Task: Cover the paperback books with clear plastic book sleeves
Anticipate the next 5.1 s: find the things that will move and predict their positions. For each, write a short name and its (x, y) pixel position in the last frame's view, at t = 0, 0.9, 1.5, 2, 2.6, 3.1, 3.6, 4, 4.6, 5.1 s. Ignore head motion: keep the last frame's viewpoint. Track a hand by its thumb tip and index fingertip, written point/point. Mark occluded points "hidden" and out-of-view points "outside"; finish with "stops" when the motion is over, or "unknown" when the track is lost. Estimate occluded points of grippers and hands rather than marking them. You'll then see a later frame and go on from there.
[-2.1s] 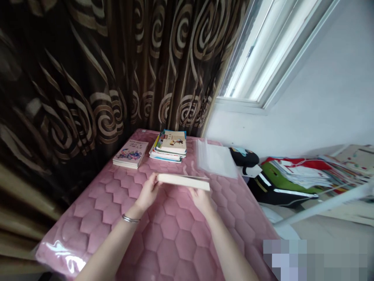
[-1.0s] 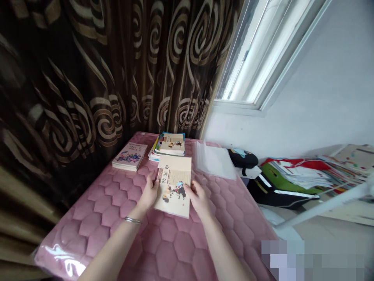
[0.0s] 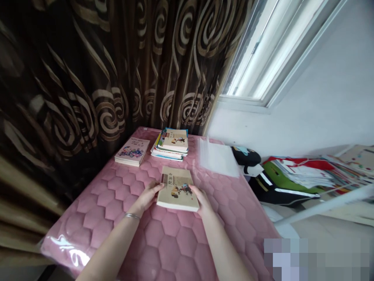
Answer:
cream illustrated paperback book: (178, 188) (156, 174) (134, 146) stops
left hand: (165, 185)/(164, 183) (142, 176)/(138, 173) (121, 158)/(122, 149) (121, 160)/(122, 151) (120, 160)/(121, 151) (120, 159)/(120, 150) (118, 168)/(114, 160) (149, 187)/(151, 181) (161, 187)/(164, 183) (161, 188)/(163, 183)

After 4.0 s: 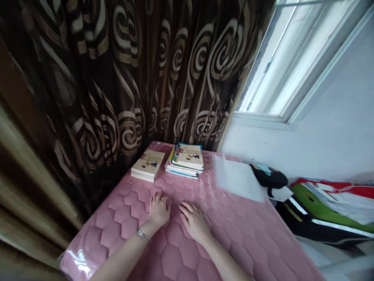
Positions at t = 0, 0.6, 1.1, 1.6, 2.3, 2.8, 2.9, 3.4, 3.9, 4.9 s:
clear plastic book sleeve: hidden hidden (240, 176) (240, 176) (239, 176) (238, 176) (239, 177) (227, 241) (219, 231) (203, 230)
left hand: (165, 205)/(167, 198) (178, 207)/(180, 201) (178, 207)/(180, 201) (178, 207)/(180, 201) (178, 207)/(180, 202) (178, 207)/(180, 201) (178, 207)/(179, 201) (179, 206)/(180, 200) (179, 207)/(180, 201) (168, 197)/(174, 206)
right hand: (184, 213)/(177, 206) (224, 194)/(220, 189) (227, 184)/(225, 180) (234, 186)/(232, 184) (233, 192)/(232, 188) (253, 191)/(250, 190) (256, 193)/(253, 191) (210, 269)/(205, 265) (232, 234)/(238, 227) (183, 218)/(182, 220)

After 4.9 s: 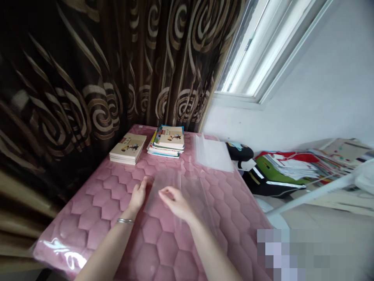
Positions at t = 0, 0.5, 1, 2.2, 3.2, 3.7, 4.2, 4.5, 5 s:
cream illustrated paperback book: (172, 137) (172, 137) (172, 137) (172, 137) (172, 137) (172, 137) (172, 137) (169, 138) (171, 144)
clear plastic book sleeve: (178, 201) (177, 202) (175, 202) (178, 204) (174, 198) (172, 195) (172, 198) (172, 200) (173, 202)
left hand: (147, 177)/(154, 185) (150, 190)/(148, 184) (149, 189)/(149, 186) (172, 196)/(175, 188) (156, 187)/(157, 178) stops
right hand: (160, 193)/(160, 196) (169, 190)/(166, 191) (200, 188)/(201, 189) (204, 190)/(203, 183) (192, 162)/(190, 161) (178, 141)/(180, 144) unknown

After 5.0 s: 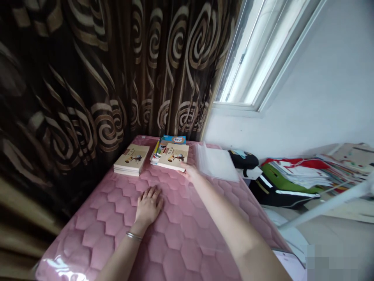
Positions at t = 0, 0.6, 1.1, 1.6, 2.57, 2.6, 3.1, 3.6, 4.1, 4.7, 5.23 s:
cream illustrated paperback book: (174, 155) (202, 212) (201, 213) stops
left hand: (161, 199)/(160, 190) (161, 199)/(161, 190) (164, 203)/(166, 196) (185, 242)/(186, 217) (185, 243)/(187, 218) (185, 243)/(187, 218) (186, 244)/(187, 219) (185, 244)/(187, 219) (185, 243)/(185, 220) (201, 205)/(194, 191) (194, 224)/(189, 203)
right hand: (180, 162)/(180, 161) (217, 224)/(213, 219) (210, 210)/(215, 228) (214, 210)/(215, 226) (215, 211)/(214, 225) (215, 211)/(214, 225) (214, 211)/(213, 224) (214, 212)/(217, 224) (200, 206)/(199, 193) (204, 203)/(201, 191) (204, 203)/(201, 191)

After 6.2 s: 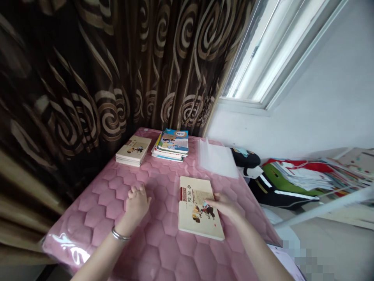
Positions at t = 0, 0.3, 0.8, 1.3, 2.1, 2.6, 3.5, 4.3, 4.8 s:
cream illustrated paperback book: (199, 207) (199, 207) (192, 213) (177, 210) (174, 209) (174, 208) (174, 207) (175, 210) (177, 205)
clear plastic book sleeve: (169, 206) (165, 205) (161, 189) (179, 175) stops
left hand: (147, 196)/(142, 186) (145, 200)/(143, 194) (146, 177)/(145, 179) (169, 157)/(172, 158) (175, 173)/(175, 169) (159, 234)/(167, 206) (153, 226)/(168, 210) (156, 199)/(157, 201) (158, 176)/(156, 181)
right hand: (204, 200)/(204, 200) (205, 197)/(205, 199) (202, 205)/(203, 210) (178, 225)/(175, 229) (174, 234)/(172, 206) (181, 235)/(174, 208) (184, 235)/(173, 210) (185, 204)/(188, 215) (161, 192)/(160, 180)

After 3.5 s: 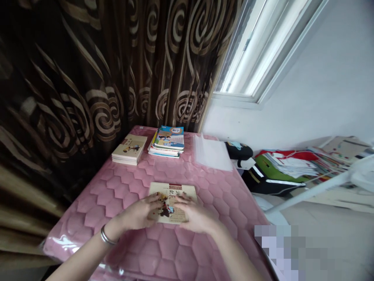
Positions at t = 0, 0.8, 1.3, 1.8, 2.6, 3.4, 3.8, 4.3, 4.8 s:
clear plastic book sleeve: (174, 176) (174, 176) (174, 176) (174, 164) (167, 166) (171, 161) stops
left hand: (152, 222)/(166, 205) (154, 196)/(155, 198) (156, 174)/(154, 178) (161, 165)/(159, 167) (159, 175)/(155, 165) (158, 173)/(155, 168) stops
right hand: (182, 228)/(171, 205) (182, 199)/(186, 209) (159, 189)/(157, 177) (160, 189)/(160, 177) (159, 192)/(158, 181) (188, 176)/(194, 165) (189, 176)/(199, 164) (189, 176)/(195, 166) (191, 174)/(193, 172)

